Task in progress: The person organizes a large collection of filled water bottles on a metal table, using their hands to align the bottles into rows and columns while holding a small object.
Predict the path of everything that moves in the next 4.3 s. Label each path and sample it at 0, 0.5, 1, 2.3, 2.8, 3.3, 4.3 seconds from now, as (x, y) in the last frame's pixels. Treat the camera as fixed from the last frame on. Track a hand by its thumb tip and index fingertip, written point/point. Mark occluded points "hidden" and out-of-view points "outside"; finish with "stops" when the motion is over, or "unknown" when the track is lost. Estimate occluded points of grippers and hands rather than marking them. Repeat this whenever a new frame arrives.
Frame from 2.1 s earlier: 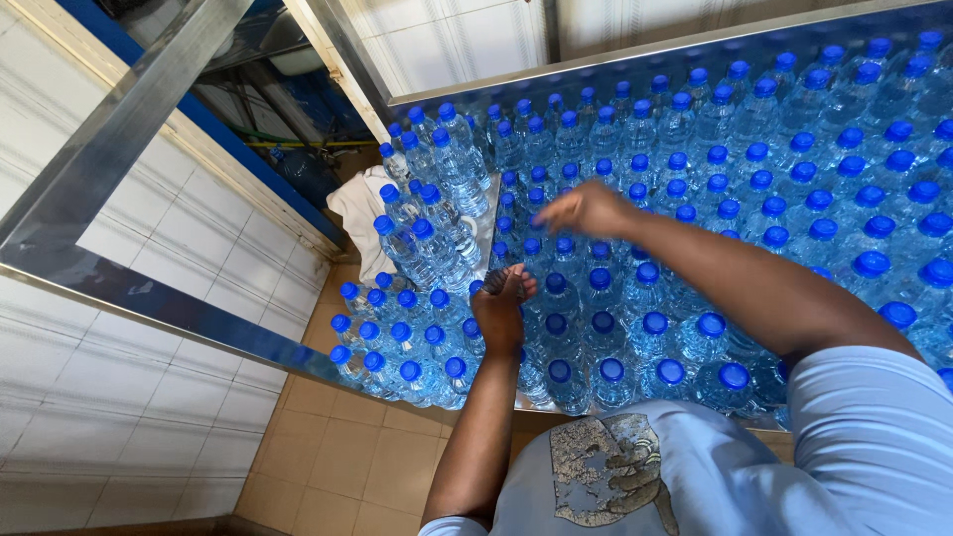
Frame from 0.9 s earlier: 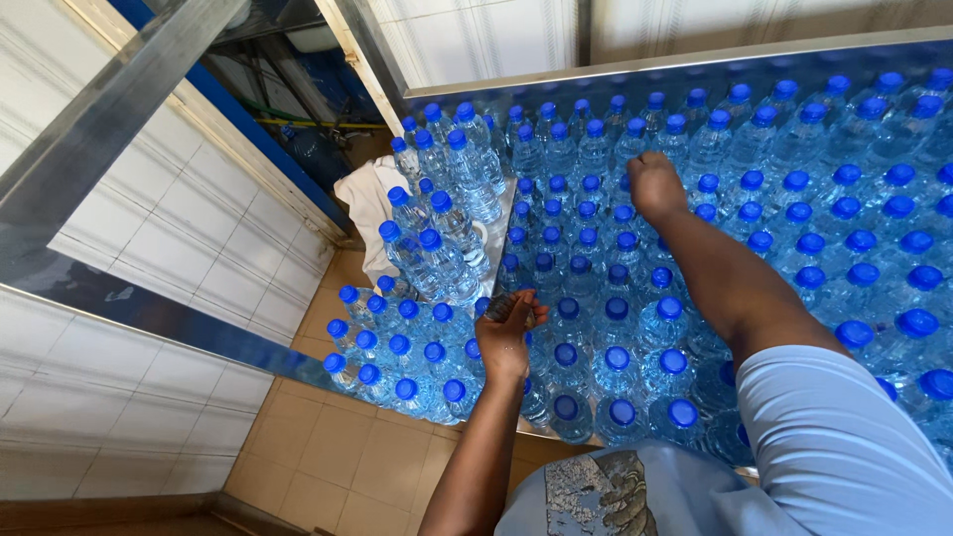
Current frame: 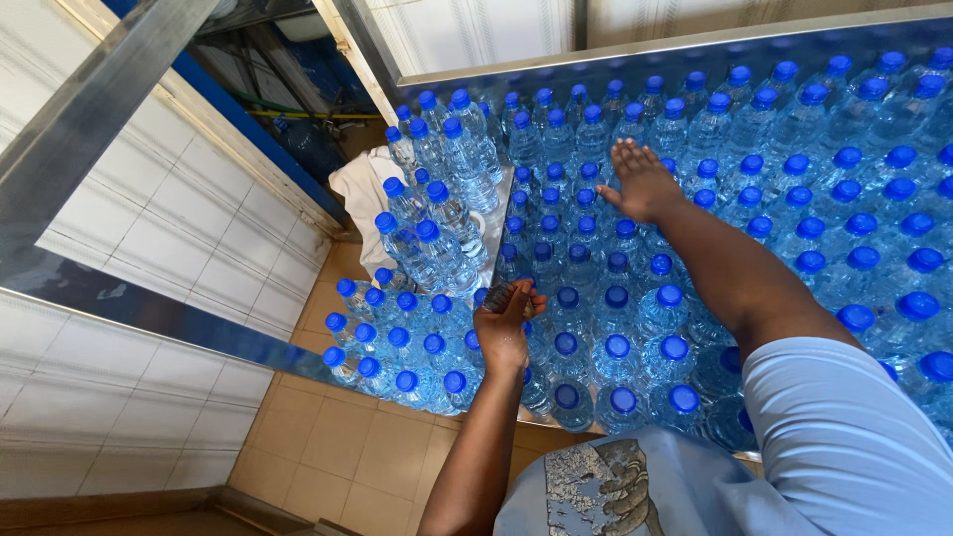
stack of clear plastic cap seals: (502, 298) (502, 297) (504, 294) (796, 370) (913, 391) (794, 373) (592, 332)
left hand: (525, 285)/(529, 285) (525, 285)/(530, 284) (526, 283)/(529, 282) (853, 404)/(846, 385) outside (833, 375)/(835, 369) (602, 327)/(611, 315)
right hand: (594, 185)/(613, 151) (596, 189)/(612, 159) (586, 190)/(607, 151) (834, 386)/(842, 375) outside (903, 401)/(854, 400) (652, 264)/(651, 258)

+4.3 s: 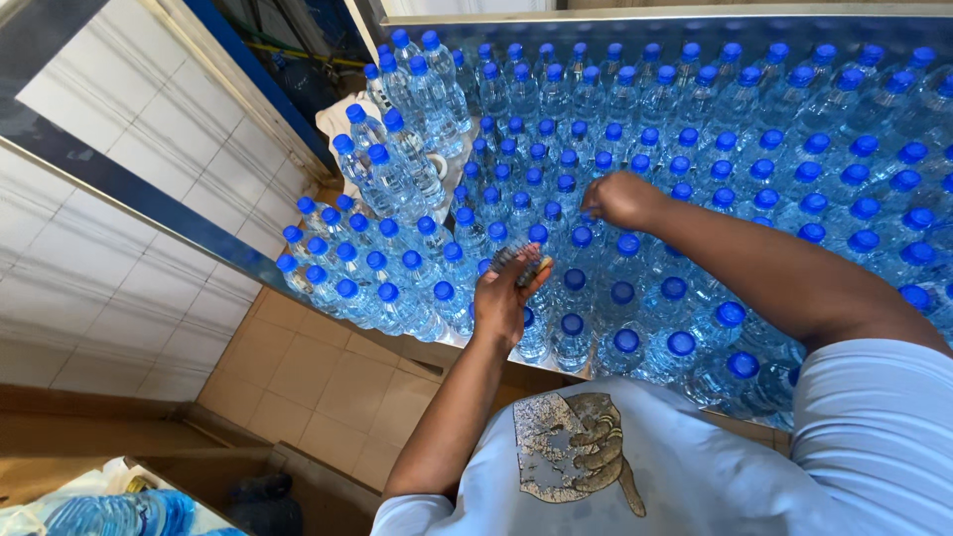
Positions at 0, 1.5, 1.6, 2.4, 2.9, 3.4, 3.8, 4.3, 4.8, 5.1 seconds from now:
stack of clear plastic cap seals: (515, 262) (545, 294) (547, 297) (545, 291) (550, 293) (538, 296) (539, 299) (539, 295) (544, 287) (534, 286)
clear plastic cap seal: hidden hidden hidden hidden hidden (570, 269) (581, 247) hidden hidden hidden
left hand: (523, 258)/(534, 249) (560, 278)/(557, 274) (556, 282)/(557, 275) (555, 284)/(556, 271) (564, 280)/(560, 274) (564, 282)/(555, 278) (562, 284)/(554, 281) (560, 281)/(555, 275) (545, 273)/(554, 267) (546, 272)/(548, 268)
right hand: (589, 218)/(590, 214) (599, 185)/(594, 183) (597, 187)/(593, 188) (595, 219)/(585, 188) (595, 209)/(585, 167) (570, 270)/(564, 267) (598, 231)/(572, 238) (603, 167)/(602, 165) (590, 189)/(596, 153) (564, 272)/(555, 252)

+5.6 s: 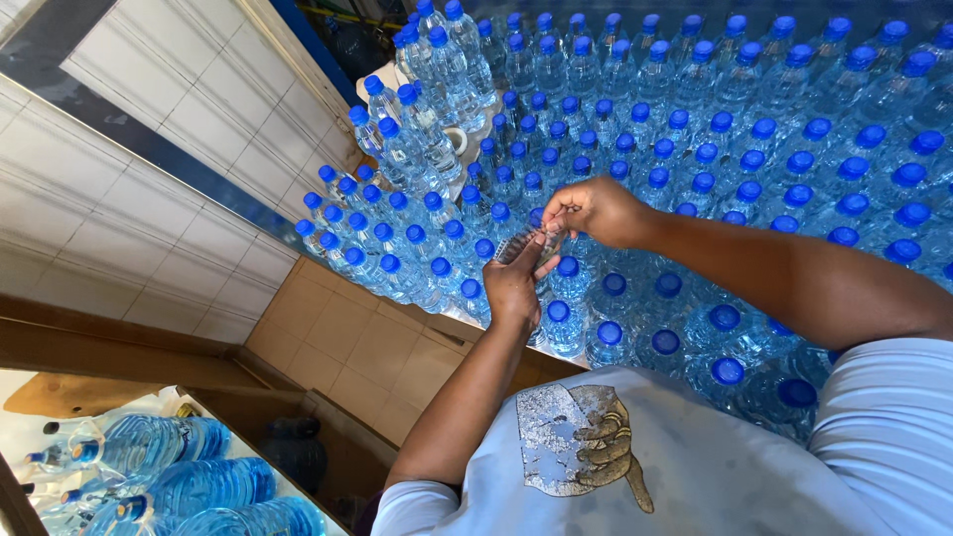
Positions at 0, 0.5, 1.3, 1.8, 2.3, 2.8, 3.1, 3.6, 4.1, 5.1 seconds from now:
stack of clear plastic cap seals: (521, 249) (518, 252) (527, 261) (537, 267) (546, 272) (654, 295) (737, 359) (862, 388) (862, 380) (573, 265)
left hand: (542, 237)/(542, 233) (543, 239)/(542, 240) (544, 247)/(551, 245) (540, 260)/(558, 248) (555, 265)/(571, 255) (672, 291)/(685, 274) (756, 351)/(761, 333) (906, 388)/(886, 366) (939, 394)/(907, 369) (594, 257)/(596, 250)
right hand: (548, 228)/(544, 222) (551, 228)/(549, 218) (654, 95)/(660, 93) (664, 98)/(662, 110) (622, 151)/(648, 95) outside (924, 430)/outside outside (932, 382)/(943, 370) (644, 203)/(636, 200)

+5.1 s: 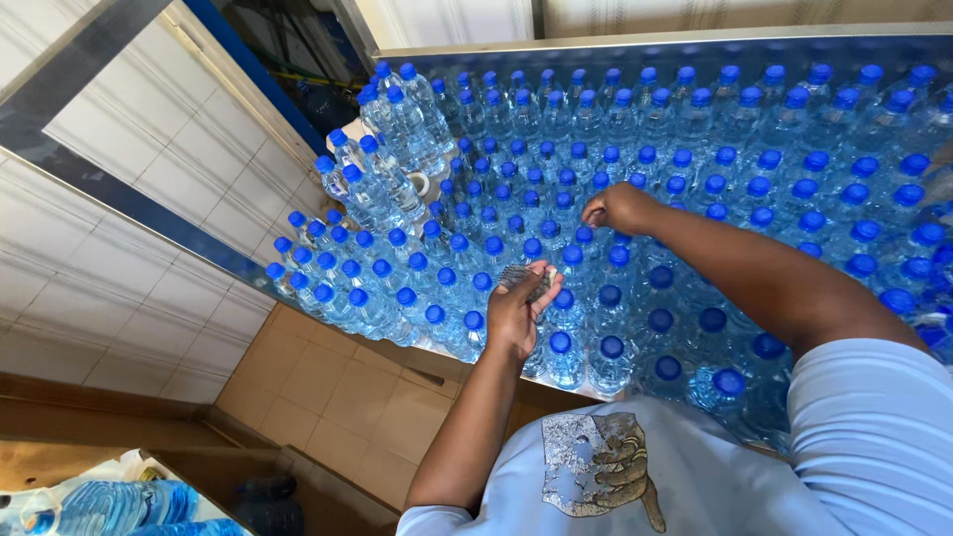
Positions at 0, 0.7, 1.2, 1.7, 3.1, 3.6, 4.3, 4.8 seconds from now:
stack of clear plastic cap seals: (524, 280) (521, 294) (546, 298) (518, 300) (549, 329) (662, 298) (582, 245) (560, 249)
clear plastic cap seal: hidden hidden hidden hidden (584, 308) (715, 305) (644, 153) hidden
left hand: (541, 271)/(544, 265) (526, 287)/(534, 275) (548, 286)/(560, 280) (524, 291)/(534, 283) (566, 321)/(567, 313) (701, 313)/(697, 298) (619, 238)/(618, 235) (581, 241)/(589, 231)
right hand: (589, 224)/(583, 222) (594, 243)/(565, 233) (639, 245)/(614, 226) (543, 207)/(546, 203) (582, 309)/(570, 302) (712, 300)/(712, 291) (660, 157)/(648, 157) (637, 163)/(641, 154)

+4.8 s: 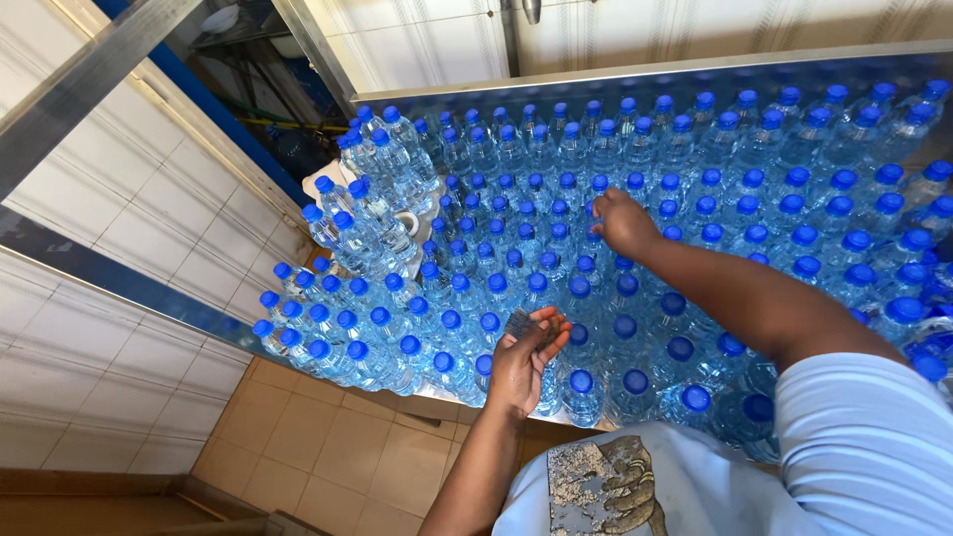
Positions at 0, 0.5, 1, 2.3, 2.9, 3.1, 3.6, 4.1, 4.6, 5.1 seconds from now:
stack of clear plastic cap seals: (529, 328) (532, 322) (532, 302) (514, 310) (517, 310) (522, 309) (511, 308) (510, 307) (514, 302) hidden
clear plastic cap seal: hidden hidden hidden (540, 292) (545, 293) (553, 308) hidden hidden hidden hidden
left hand: (546, 321)/(553, 309) (544, 312)/(555, 303) (551, 299)/(548, 293) (539, 298)/(535, 295) (544, 301)/(543, 301) (545, 303)/(544, 297) (533, 303)/(526, 289) (529, 304)/(524, 288) (521, 294)/(526, 279) (590, 227)/(593, 224)
right hand: (591, 229)/(594, 220) (587, 259)/(580, 229) (592, 242)/(580, 217) (546, 301)/(542, 291) (555, 283)/(549, 281) (572, 292)/(549, 298) (597, 203)/(592, 202) (567, 225)/(580, 201) (599, 198)/(618, 158) outside

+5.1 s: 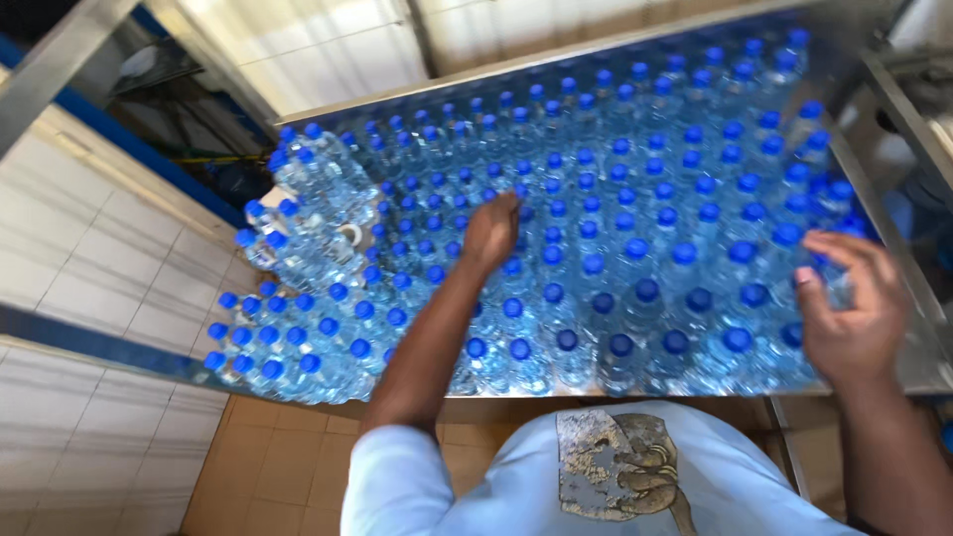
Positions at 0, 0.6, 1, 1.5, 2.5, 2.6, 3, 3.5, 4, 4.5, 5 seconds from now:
stack of clear plastic cap seals: hidden hidden hidden (676, 237) (575, 305) (553, 307) (522, 310) (523, 304) (526, 307) (518, 303) (501, 305)
clear plastic cap seal: hidden hidden hidden hidden (599, 235) (582, 220) (545, 227) hidden hidden hidden hidden
clear plastic cap seal: hidden hidden hidden hidden hidden hidden hidden hidden (556, 301) (548, 275) (565, 197)
left hand: (514, 203)/(519, 201) (518, 206)/(532, 195) (521, 191)/(516, 192) (705, 231)/(692, 223) (602, 286)/(589, 287) (576, 291)/(566, 292) (542, 297)/(535, 301) (545, 288)/(536, 295) (554, 286)/(546, 292) (541, 288)/(535, 291) (524, 291)/(521, 290)
right hand: (806, 265)/(809, 245) (932, 360)/(950, 331) (833, 366)/(850, 334) (815, 241)/(818, 208) (626, 232)/(602, 235) (593, 228)/(580, 223) (546, 236)/(542, 228) (574, 250)/(544, 235) (555, 294)/(544, 283) (551, 271)/(546, 266) (566, 202)/(560, 203)

